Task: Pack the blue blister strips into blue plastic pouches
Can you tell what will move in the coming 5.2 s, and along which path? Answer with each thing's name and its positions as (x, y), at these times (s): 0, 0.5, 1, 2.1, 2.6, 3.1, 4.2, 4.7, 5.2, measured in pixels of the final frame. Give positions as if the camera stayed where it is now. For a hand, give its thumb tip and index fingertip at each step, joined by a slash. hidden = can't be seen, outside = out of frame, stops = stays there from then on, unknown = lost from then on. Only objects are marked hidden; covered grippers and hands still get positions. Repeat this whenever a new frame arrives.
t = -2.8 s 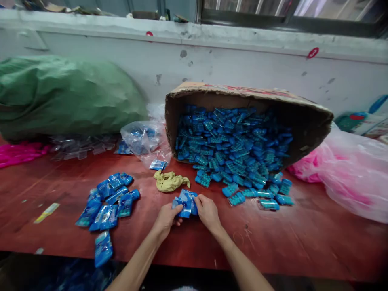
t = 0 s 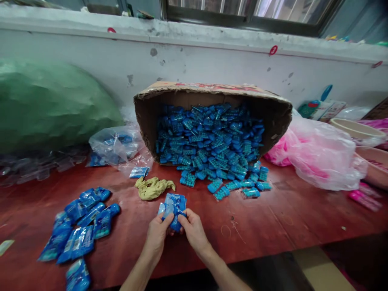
blue blister strip: (222, 193) (222, 193) (222, 193) (222, 193) (217, 196) (211, 207) (182, 229) (183, 225) (181, 231)
right hand: (178, 214)/(180, 221) (176, 217)/(178, 222) (170, 217)/(169, 218) (168, 213)/(173, 223) (217, 196)/(214, 190) (211, 211)/(213, 201) (179, 234)/(179, 214) (179, 231)/(181, 212) (178, 240)/(179, 210)

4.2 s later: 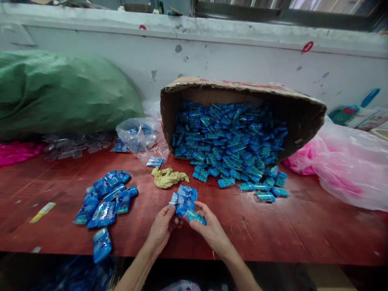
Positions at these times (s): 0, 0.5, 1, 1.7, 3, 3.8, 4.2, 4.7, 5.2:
blue plastic pouch: (182, 207) (182, 206) (182, 208) (181, 209) (183, 214) (188, 207) (187, 210) (191, 217) (191, 213)
left hand: (177, 205)/(177, 213) (175, 204)/(177, 212) (177, 206)/(177, 212) (175, 205)/(177, 211) (183, 210)/(185, 212) (188, 206)/(192, 209) (186, 205)/(190, 206) (189, 215)/(194, 210) (192, 214)/(197, 212)
right hand: (192, 222)/(192, 204) (192, 219)/(194, 202) (191, 227)/(192, 200) (190, 233)/(188, 202) (188, 231)/(186, 214) (189, 214)/(193, 210) (190, 222)/(189, 210) (193, 231)/(190, 203) (196, 218)/(192, 204)

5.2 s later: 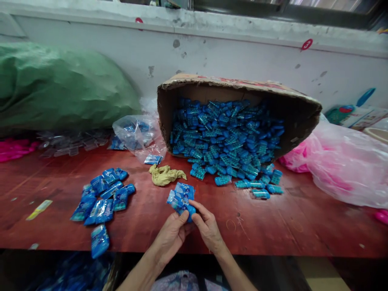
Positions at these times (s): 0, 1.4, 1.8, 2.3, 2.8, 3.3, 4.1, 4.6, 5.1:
left hand: (189, 211)/(193, 209) (187, 210)/(193, 210) (186, 209)/(193, 211) (181, 206)/(194, 213) (183, 206)/(186, 207) (185, 210)/(187, 210) (188, 213)/(192, 210) (187, 208)/(193, 215) unknown
right hand: (192, 215)/(188, 202) (192, 213)/(188, 202) (190, 213)/(189, 200) (192, 208)/(192, 203) (191, 214)/(191, 207) (192, 215)/(192, 209) (189, 222)/(187, 204) (191, 214)/(188, 209) (192, 213)/(189, 207)

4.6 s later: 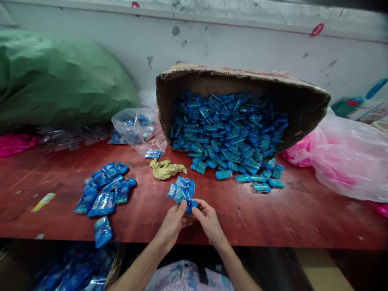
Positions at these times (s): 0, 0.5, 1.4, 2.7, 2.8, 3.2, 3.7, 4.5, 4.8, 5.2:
blue plastic pouch: (189, 205) (188, 205) (188, 209) (187, 207) (188, 207) (187, 204) (189, 213) (186, 204) stops
right hand: (192, 207)/(189, 202) (192, 206)/(190, 201) (187, 219)/(188, 200) (191, 213)/(189, 201) (191, 213)/(190, 200) (198, 204)/(193, 197) (189, 197)/(190, 189) (193, 209)/(190, 199) (194, 212)/(191, 200) (195, 207)/(191, 199)

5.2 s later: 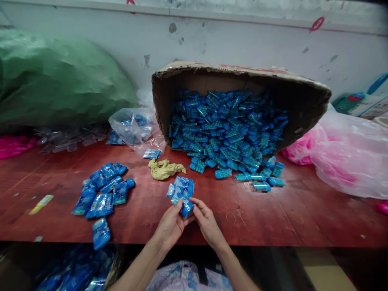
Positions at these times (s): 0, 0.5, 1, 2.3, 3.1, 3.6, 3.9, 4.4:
blue plastic pouch: (185, 207) (166, 203) (100, 205) stops
left hand: (184, 200)/(188, 201) (167, 199)/(170, 199) (162, 171)/(157, 163) (176, 195)/(173, 193) (168, 167)/(167, 171) (165, 189)/(161, 187) (179, 194)/(180, 194) (185, 189)/(184, 192)
right hand: (194, 206)/(190, 199) (172, 209)/(168, 201) (174, 174)/(173, 165) (183, 201)/(178, 196) (173, 170)/(169, 171) (184, 197)/(182, 198) (184, 198)/(182, 189) (187, 189)/(186, 196)

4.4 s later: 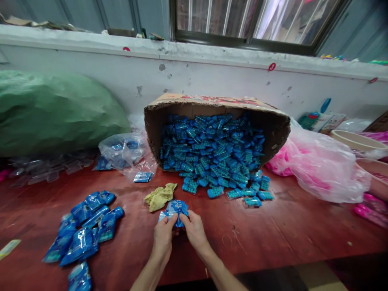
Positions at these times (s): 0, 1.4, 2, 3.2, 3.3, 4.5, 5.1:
blue plastic pouch: (178, 216) (169, 234) (170, 233) (167, 227) (168, 228) (175, 229) (176, 241)
blue blister strip: (190, 187) (195, 201) (193, 204) (187, 224) (187, 225) (182, 234) (178, 251)
blue blister strip: hidden (200, 195) hidden (206, 207) stops
left hand: (179, 214)/(177, 217) (166, 228)/(168, 236) (165, 227)/(167, 236) (160, 226)/(164, 237) (162, 226)/(165, 237) (171, 222)/(172, 222) (174, 234)/(182, 232)
right hand: (181, 214)/(180, 222) (201, 202)/(201, 191) (194, 212)/(190, 204) (194, 219)/(196, 213) (194, 222)/(197, 216) (181, 239)/(186, 235) (178, 265)/(178, 225)

